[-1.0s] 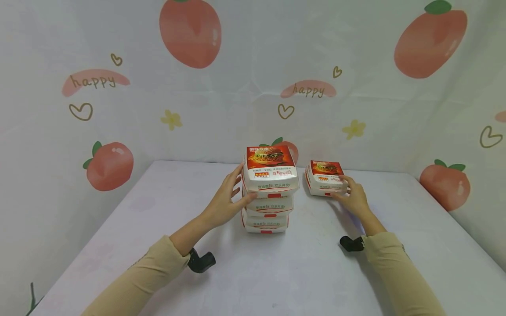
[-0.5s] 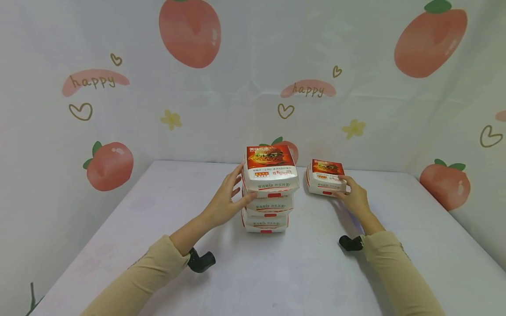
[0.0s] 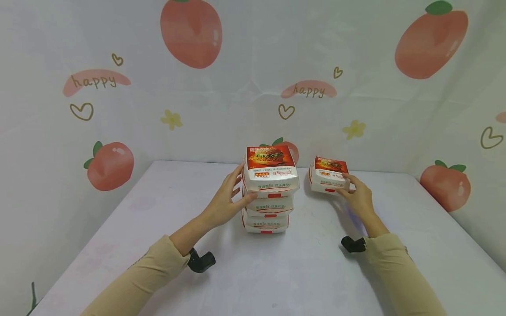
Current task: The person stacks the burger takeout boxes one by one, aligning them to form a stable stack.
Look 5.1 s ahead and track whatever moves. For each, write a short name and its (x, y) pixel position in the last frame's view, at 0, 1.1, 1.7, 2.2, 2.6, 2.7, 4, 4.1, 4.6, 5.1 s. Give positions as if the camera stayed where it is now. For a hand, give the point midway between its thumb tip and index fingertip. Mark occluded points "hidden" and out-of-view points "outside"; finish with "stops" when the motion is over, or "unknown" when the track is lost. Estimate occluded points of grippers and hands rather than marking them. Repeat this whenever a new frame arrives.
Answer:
red and white burger box: (329, 175) (336, 162) (339, 157) (341, 152) (343, 147) (344, 147) (330, 133) (328, 133) (319, 131) (308, 134)
right hand: (340, 182) (350, 170) (353, 164) (356, 160) (359, 156) (359, 155) (348, 143) (346, 143) (337, 141) (326, 144)

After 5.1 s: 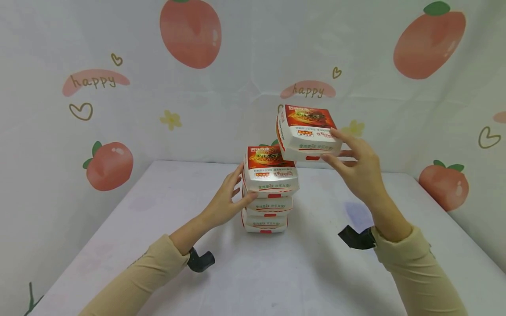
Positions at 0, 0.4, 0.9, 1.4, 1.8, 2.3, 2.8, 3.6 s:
red and white burger box: (308, 133) (298, 134) (286, 139) (278, 141) stops
right hand: (326, 144) (316, 145) (304, 147) (296, 149) (293, 150) stops

